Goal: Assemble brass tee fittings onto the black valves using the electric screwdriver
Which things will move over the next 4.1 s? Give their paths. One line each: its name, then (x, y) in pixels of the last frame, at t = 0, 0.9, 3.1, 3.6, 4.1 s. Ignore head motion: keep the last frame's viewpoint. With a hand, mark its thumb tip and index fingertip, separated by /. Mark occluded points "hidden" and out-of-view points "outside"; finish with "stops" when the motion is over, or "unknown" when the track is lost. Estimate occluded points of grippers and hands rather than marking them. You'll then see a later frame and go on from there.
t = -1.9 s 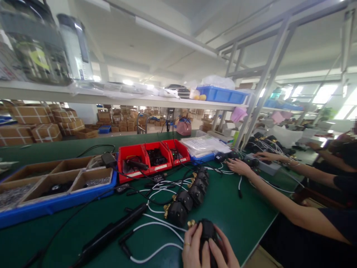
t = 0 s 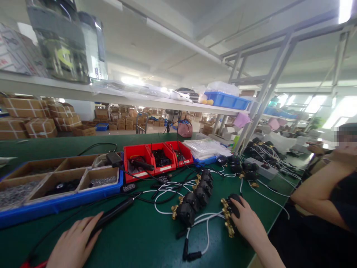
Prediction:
group of black valves with white cables: (196, 199) (198, 193) (227, 217) stops
small group of black valves with white cables: (233, 214) (221, 185) stops
right hand: (233, 210)/(231, 199) (178, 205)/(185, 191) (221, 208)/(222, 203) (220, 192)/(226, 202) (219, 196)/(224, 202)

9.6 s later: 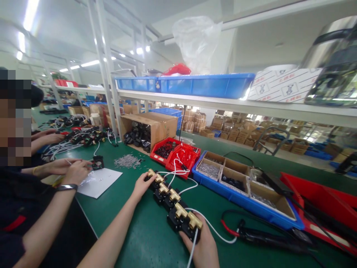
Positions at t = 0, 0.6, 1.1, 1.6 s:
row of black valves with brass tees on top: (172, 204) (201, 252) outside outside
left hand: (156, 176)/(154, 175) (172, 210)/(165, 206) outside/(200, 260) outside

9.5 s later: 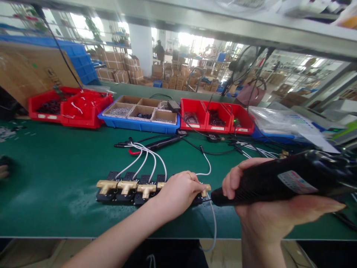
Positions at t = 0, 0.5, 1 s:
large black electric screwdriver with label: (279, 180) (270, 177) (268, 173)
right hand: outside/(240, 173) (298, 185)/(234, 167) (300, 187)/(238, 171)

